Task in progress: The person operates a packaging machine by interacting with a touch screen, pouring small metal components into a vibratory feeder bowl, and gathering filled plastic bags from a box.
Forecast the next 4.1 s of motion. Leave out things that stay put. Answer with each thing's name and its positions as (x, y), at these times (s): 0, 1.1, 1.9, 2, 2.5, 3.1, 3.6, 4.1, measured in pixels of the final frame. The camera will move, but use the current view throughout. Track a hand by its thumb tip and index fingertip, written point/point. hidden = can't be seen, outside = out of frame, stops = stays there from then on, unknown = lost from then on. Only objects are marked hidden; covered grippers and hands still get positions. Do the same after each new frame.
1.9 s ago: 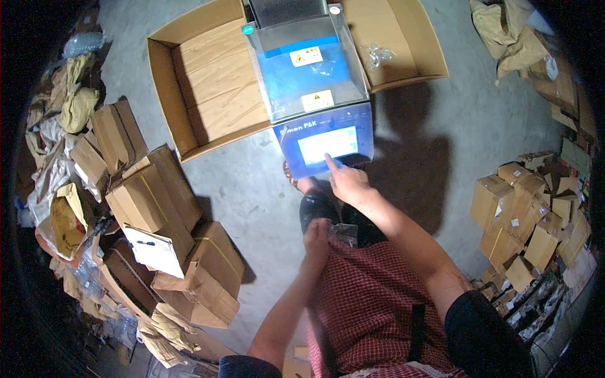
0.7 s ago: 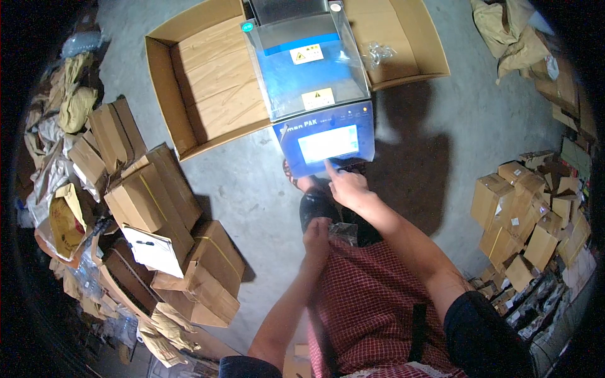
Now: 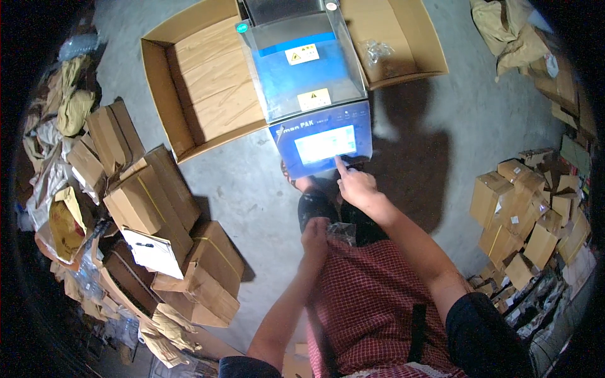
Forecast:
clear plastic parts bag: (341, 233) (313, 184) (275, 183) (274, 203) (340, 172) (558, 87) hidden hidden
left hand: (322, 219)/(324, 220) (287, 174)/(296, 174) (266, 174)/(271, 168) (264, 193)/(270, 189) (331, 155)/(332, 152) (544, 73)/(543, 72) unknown
right hand: (342, 182)/(341, 156) (327, 187)/(324, 184) (308, 177)/(305, 175) (332, 145)/(329, 145) (383, 101)/(367, 88) (572, 104)/(560, 73) unknown

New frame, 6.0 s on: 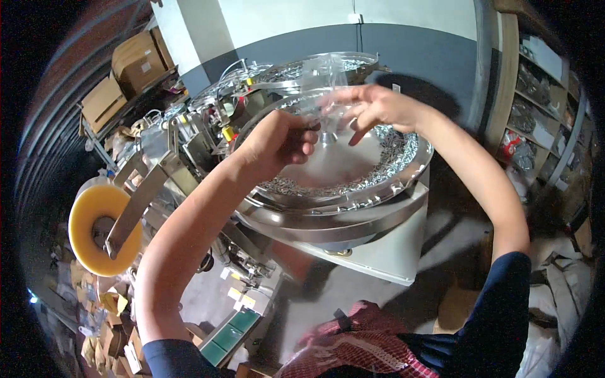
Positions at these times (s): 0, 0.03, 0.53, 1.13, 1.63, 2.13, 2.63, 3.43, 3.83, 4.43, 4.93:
clear plastic parts bag: (324, 93) (326, 93) (314, 87) (314, 80) (315, 111) (328, 110) (324, 133) (313, 129) (315, 112) (334, 116) (330, 125)
left hand: (309, 120)/(317, 128) (307, 121)/(315, 129) (282, 110)/(303, 117) (306, 104)/(311, 114) (319, 139)/(309, 143) (332, 143)/(324, 145) (329, 174)/(319, 170) (320, 167)/(312, 167) (302, 130)/(303, 129) (332, 116)/(321, 109) (310, 112)/(311, 109)
right hand: (356, 118)/(327, 103) (355, 127)/(323, 106) (338, 106)/(335, 107) (331, 93)/(336, 105) (351, 129)/(352, 131) (350, 130)/(355, 133) (355, 155)/(363, 165) (347, 149)/(352, 156) (343, 119)/(345, 131) (350, 90)/(347, 106) (351, 104)/(341, 97)

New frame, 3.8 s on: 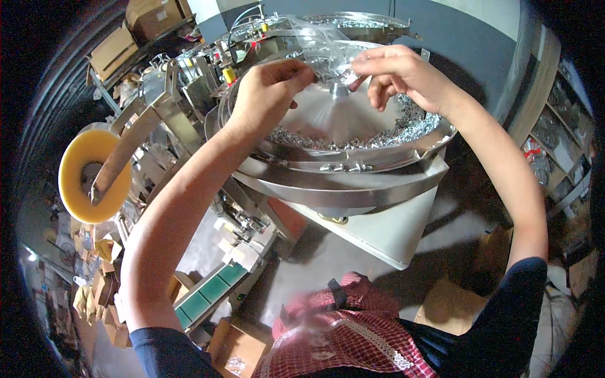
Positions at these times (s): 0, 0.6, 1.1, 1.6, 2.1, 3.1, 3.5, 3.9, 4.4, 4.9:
clear plastic parts bag: (327, 55) (350, 62) (343, 71) (321, 67) (331, 74) (342, 51) (358, 26) (347, 14) (172, 350) outside
left hand: (309, 73)/(312, 73) (347, 62)/(335, 54) (321, 53)/(323, 51) (323, 29)/(333, 39) (314, 66)/(303, 70) (324, 45)/(322, 63) (326, 46)/(325, 57) (224, 62)/(252, 65) (169, 361)/(170, 356) outside
right hand: (360, 66)/(360, 81) (372, 35)/(366, 53) (371, 52)/(361, 43) (344, 44)/(357, 41) (360, 83)/(358, 75) (381, 55)/(358, 43) (380, 34)/(365, 33) (375, 24)/(349, 20) (171, 342)/(179, 341) outside

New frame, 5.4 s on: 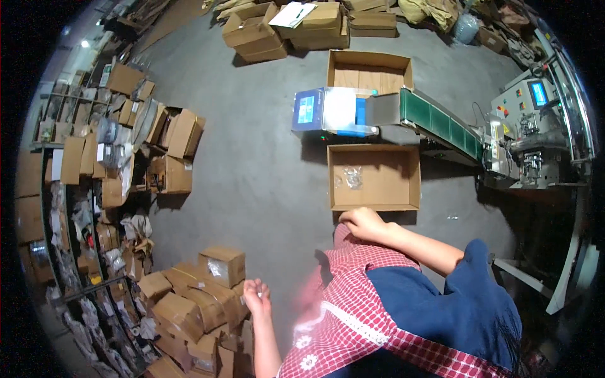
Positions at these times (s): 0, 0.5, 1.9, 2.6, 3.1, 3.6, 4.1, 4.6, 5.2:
clear plastic parts bag: (259, 295) hidden hidden (239, 219) (334, 307) hidden hidden hidden hidden
left hand: (254, 285)/(251, 286) (215, 234)/(220, 233) (230, 85)/(240, 85) (227, 215)/(249, 229) (339, 221)/(340, 223) (400, 226)/(408, 222) (377, 244)/(371, 238) (318, 268)/(317, 260) (299, 223)/(301, 216)
right hand: (346, 226)/(341, 223) (269, 163)/(267, 159) (218, 131)/(228, 129) (244, 226)/(249, 227) (335, 312)/(337, 310) (425, 354)/(425, 354) (460, 353)/(458, 353) (434, 339)/(440, 338) (375, 229)/(378, 217)

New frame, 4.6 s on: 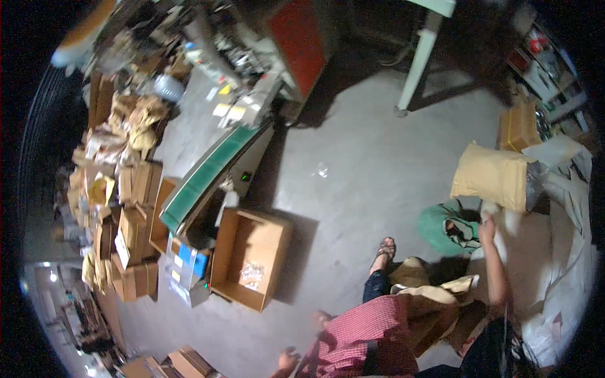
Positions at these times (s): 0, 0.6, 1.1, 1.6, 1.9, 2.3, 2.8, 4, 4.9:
bunch of clear screw bags: (251, 275) (251, 275) (256, 269) (247, 289) (231, 290) (215, 293) (186, 287) (192, 308) (195, 303)
small clear screw bag: hidden hidden hidden hidden hidden hidden hidden (177, 237) (177, 259)
left hand: (296, 355)/(292, 350) (254, 346)/(252, 340) (251, 272)/(243, 274) (243, 280)/(246, 280) (225, 285)/(227, 285) (207, 286)/(211, 286) (187, 284)/(189, 284) (184, 300)/(189, 301) (188, 296)/(190, 295)
right hand: (478, 226)/(481, 213) (284, 287)/(275, 278) (258, 268)/(257, 255) (243, 284)/(243, 278) (229, 290)/(232, 281) (219, 293)/(220, 291) (179, 282)/(179, 281) (178, 239)/(180, 236) (180, 265)/(179, 264)

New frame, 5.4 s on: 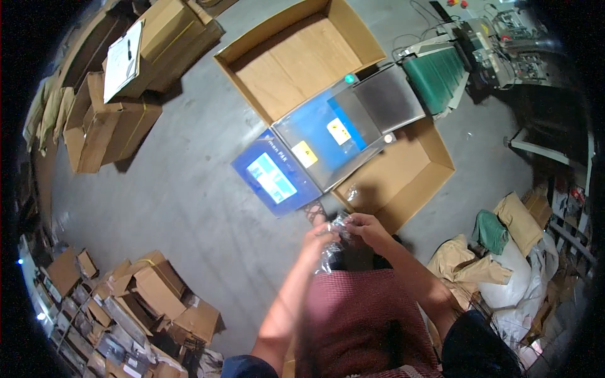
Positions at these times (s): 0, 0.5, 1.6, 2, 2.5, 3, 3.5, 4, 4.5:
bunch of clear screw bags: (335, 238) (335, 253) (338, 260) (334, 260) (335, 255) (331, 252) (333, 253) (342, 262) (340, 276)
left hand: (336, 236)/(339, 229) (332, 243)/(335, 241) (334, 244)/(338, 246) (331, 245)/(335, 244) (334, 246)/(336, 245) (328, 244)/(330, 242) (332, 243)/(334, 240) (339, 253)/(342, 255) (343, 264)/(344, 263)
right hand: (347, 225)/(345, 226) (346, 240)/(347, 244) (339, 237)/(347, 237) (337, 241)/(342, 239) (338, 229)/(341, 237) (334, 227)/(339, 235) (335, 226)/(340, 234) (342, 229)/(347, 238) (334, 229)/(340, 232)

